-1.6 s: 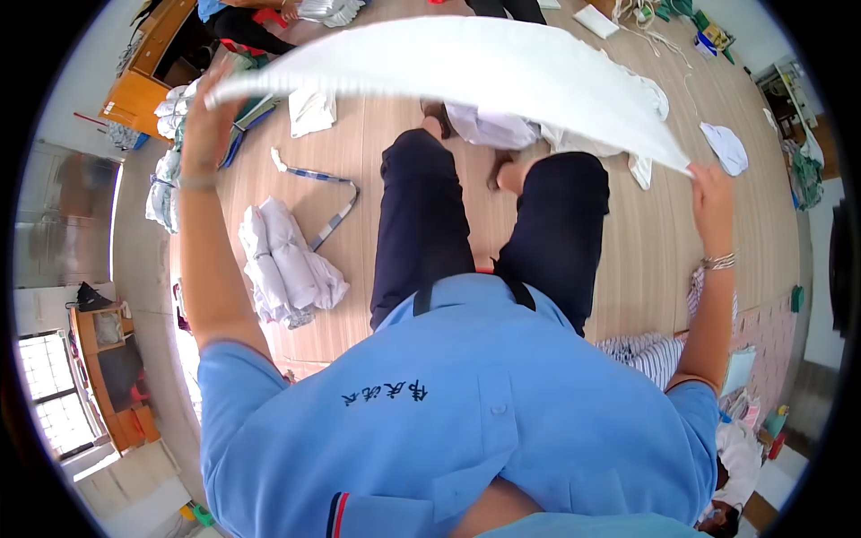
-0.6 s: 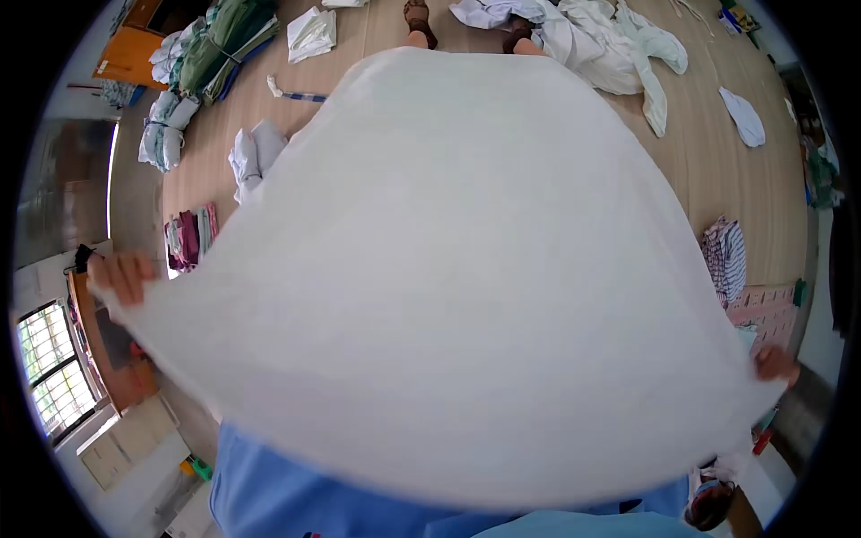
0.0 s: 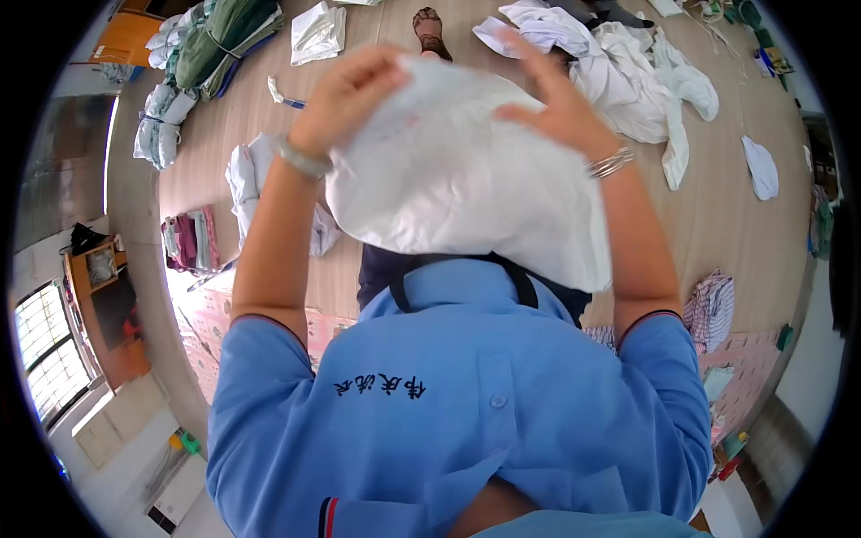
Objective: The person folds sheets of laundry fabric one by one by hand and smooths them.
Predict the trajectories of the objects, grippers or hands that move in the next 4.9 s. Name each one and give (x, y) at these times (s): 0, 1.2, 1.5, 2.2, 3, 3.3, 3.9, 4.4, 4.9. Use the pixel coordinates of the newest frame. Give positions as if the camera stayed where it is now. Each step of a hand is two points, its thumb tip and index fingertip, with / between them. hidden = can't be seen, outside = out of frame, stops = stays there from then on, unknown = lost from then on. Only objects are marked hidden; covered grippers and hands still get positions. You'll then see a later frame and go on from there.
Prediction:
white fabric sheet: (464, 175) (466, 134) (480, 148) (494, 131) (502, 160) (498, 135) (557, 32) (490, 187) (486, 179)
left hand: (400, 70)/(411, 67) (414, 36)/(422, 28) (430, 53)/(434, 38) (233, 18)/(232, 16) (200, 173)/(212, 168) (178, 137)/(189, 134) (228, 46)/(233, 41) (274, 225)/(277, 214) (355, 83)/(370, 94)
right hand: (501, 95)/(503, 41) (437, 37)/(441, 38) (441, 46)/(448, 49) (585, 188)/(585, 172) (567, 94)/(569, 93) (580, 80)/(578, 75) (716, 179)/(717, 174) (627, 298)/(622, 288) (618, 123)/(612, 134)

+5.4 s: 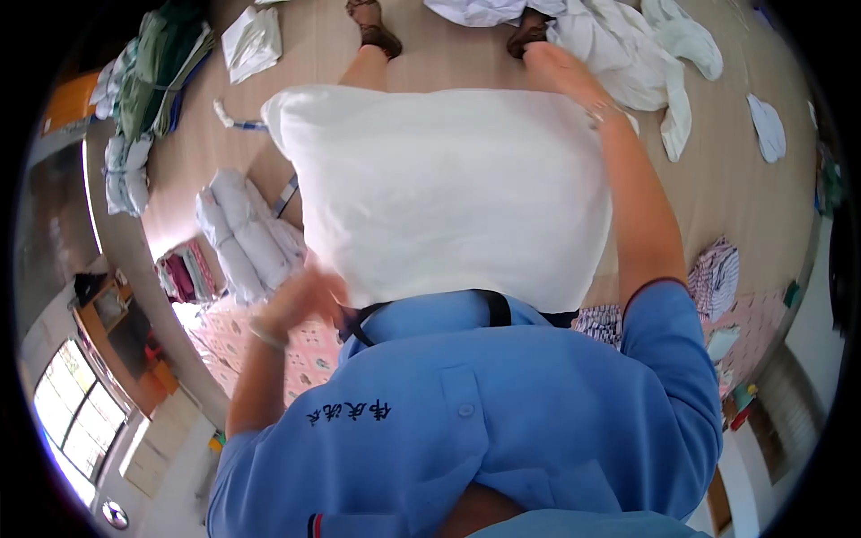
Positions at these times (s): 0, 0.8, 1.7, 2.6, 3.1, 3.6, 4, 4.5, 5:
white fabric sheet: (451, 195) (459, 183) outside (453, 237) (458, 135) (444, 225) (460, 201) (452, 191) (451, 178)
left hand: (311, 256)/(338, 283) (449, 239)/(461, 233) outside (327, 216)/(353, 211) (210, 197)/(220, 151) (320, 234)/(320, 212) (319, 197)/(323, 180) (440, 217)/(435, 175) (471, 234)/(497, 196)
right hand: (533, 51)/(530, 46) outside outside (583, 223)/(562, 215) (708, 191)/(701, 158) (582, 262)/(575, 249) (613, 207)/(602, 210) (510, 199)/(519, 164) (579, 184)/(568, 173)

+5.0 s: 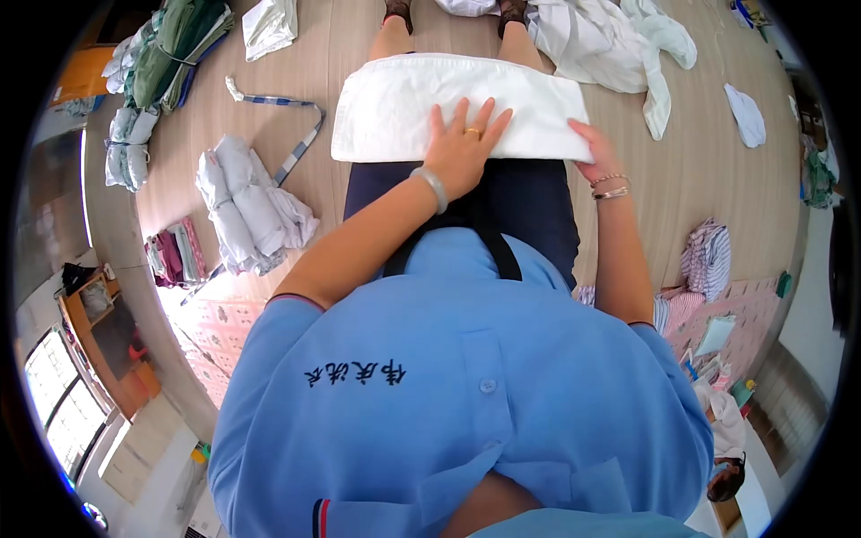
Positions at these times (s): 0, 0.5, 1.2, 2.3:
white fabric sheet: (460, 108) (400, 43) (456, 138) (412, 36)
left hand: (480, 153)/(504, 110) outside (404, 149)/(407, 135) (264, 13)/outside
right hand: (573, 117)/(562, 114) outside (503, 128)/(491, 130) (458, 3)/outside

